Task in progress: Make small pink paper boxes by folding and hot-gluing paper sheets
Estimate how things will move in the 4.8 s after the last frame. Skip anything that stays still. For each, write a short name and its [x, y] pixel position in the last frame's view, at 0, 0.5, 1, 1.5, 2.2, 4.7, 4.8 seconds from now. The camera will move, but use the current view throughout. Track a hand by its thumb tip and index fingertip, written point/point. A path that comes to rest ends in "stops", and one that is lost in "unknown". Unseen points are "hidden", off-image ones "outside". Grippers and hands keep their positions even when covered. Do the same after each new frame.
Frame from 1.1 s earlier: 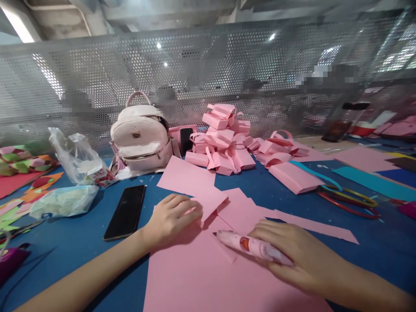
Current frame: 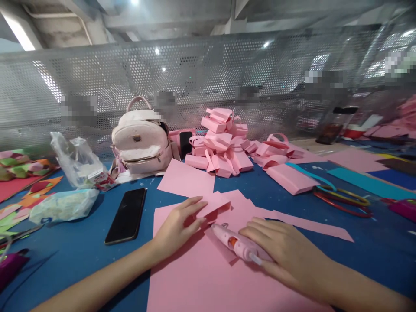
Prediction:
pink hot glue gun: [238, 245] [235, 232] [237, 233] [239, 238] [235, 257] [288, 209] [291, 202]
right hand: [245, 249]/[244, 246] [239, 241]/[249, 247] [239, 241]/[250, 248] [242, 240]/[252, 247] [264, 247]/[253, 258] [297, 210]/[297, 235] [297, 206]/[298, 230]

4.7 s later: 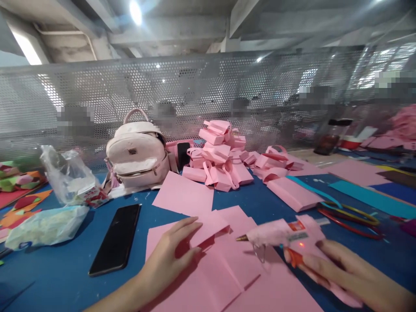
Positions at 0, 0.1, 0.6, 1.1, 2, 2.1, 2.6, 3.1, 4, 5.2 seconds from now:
pink hot glue gun: [292, 234] [294, 226] [285, 202] [282, 205] stops
left hand: [196, 246]/[201, 224] [196, 245]/[201, 223] [194, 244]/[201, 223] [196, 243]/[201, 224] [193, 250]/[204, 244] [193, 250]/[204, 245] [193, 251]/[205, 244] [190, 251]/[204, 244] [189, 249]/[210, 241] [194, 249]/[206, 248]
right hand: [302, 236]/[304, 264] [301, 230]/[305, 258] [289, 205]/[284, 217] unknown

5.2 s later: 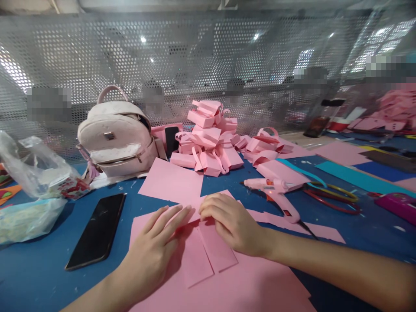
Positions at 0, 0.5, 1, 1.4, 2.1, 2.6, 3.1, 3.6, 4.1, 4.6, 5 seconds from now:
left hand: [179, 236]/[193, 234] [181, 238]/[193, 235] [177, 241]/[194, 231] [177, 242]/[197, 228] [176, 242]/[198, 224] [181, 229]/[181, 238] [181, 229]/[170, 244] [199, 274]/[201, 264] [193, 268]/[202, 258] [191, 269]/[202, 257] [189, 268]/[201, 257]
right hand: [218, 218]/[203, 224] [217, 217]/[204, 223] [217, 218]/[204, 225] [217, 218]/[204, 226] [219, 215]/[205, 221] [219, 218]/[206, 225] [217, 219]/[204, 228] [206, 226]/[193, 227] [206, 228]/[191, 228] [206, 227]/[189, 227] [207, 226]/[190, 223]

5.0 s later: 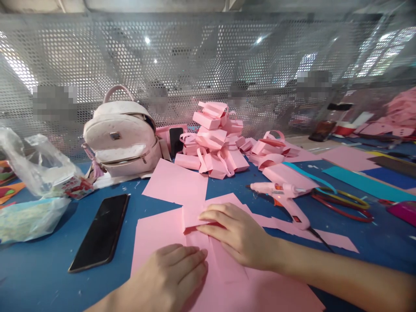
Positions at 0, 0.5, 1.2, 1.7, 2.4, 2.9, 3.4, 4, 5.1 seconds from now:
folded pink paper box: [211, 241] [211, 241] [216, 250] [212, 253] [212, 253] [212, 253] [214, 254] [213, 249] [185, 226]
left hand: [198, 276]/[210, 264] [199, 278]/[211, 266] [201, 256]/[201, 248] [214, 276]/[202, 273] [191, 240]/[206, 238] [194, 244]/[201, 244] [171, 230]/[188, 220] [179, 232]/[194, 210] [174, 223]/[177, 220]
right hand: [216, 231]/[198, 228] [215, 230]/[220, 237] [219, 232]/[193, 239] [219, 239]/[170, 285] [220, 228]/[177, 251] [217, 236]/[180, 255] [231, 203]/[225, 225] [220, 226]/[202, 206] [198, 235]/[194, 212]

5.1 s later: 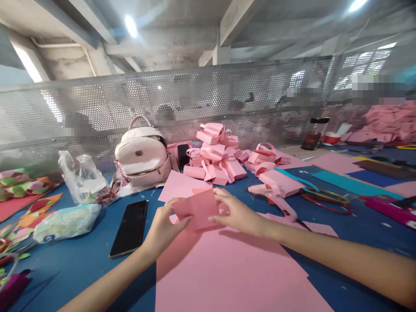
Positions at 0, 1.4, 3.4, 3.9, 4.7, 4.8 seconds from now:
pink hot glue gun: [270, 192] [270, 192] hidden [241, 216] [220, 215] [222, 215]
folded pink paper box: [198, 211] [217, 245] [206, 222] [210, 231] stops
left hand: [189, 213]/[191, 211] [199, 290]/[198, 200] [194, 249]/[177, 189] [198, 258]/[183, 193] unknown
right hand: [207, 218]/[203, 206] [218, 231]/[213, 241] unknown

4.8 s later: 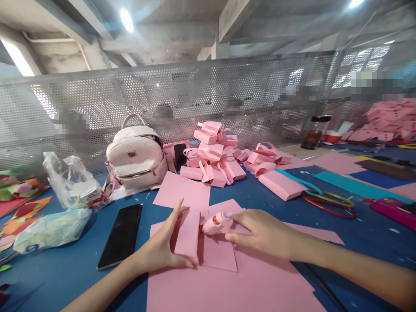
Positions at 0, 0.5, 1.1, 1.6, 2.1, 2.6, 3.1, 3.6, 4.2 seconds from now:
pink hot glue gun: [219, 223] [220, 223] [214, 217] [213, 219] [213, 219] [215, 217] [221, 221] [219, 217] [221, 214]
right hand: [226, 233]/[222, 234] [227, 235]/[221, 235] [219, 227]/[214, 224] [217, 227]/[214, 221] [218, 226]/[213, 223] [220, 225]/[214, 230] [226, 230]/[217, 233] [222, 225]/[228, 239] [223, 221]/[235, 235]

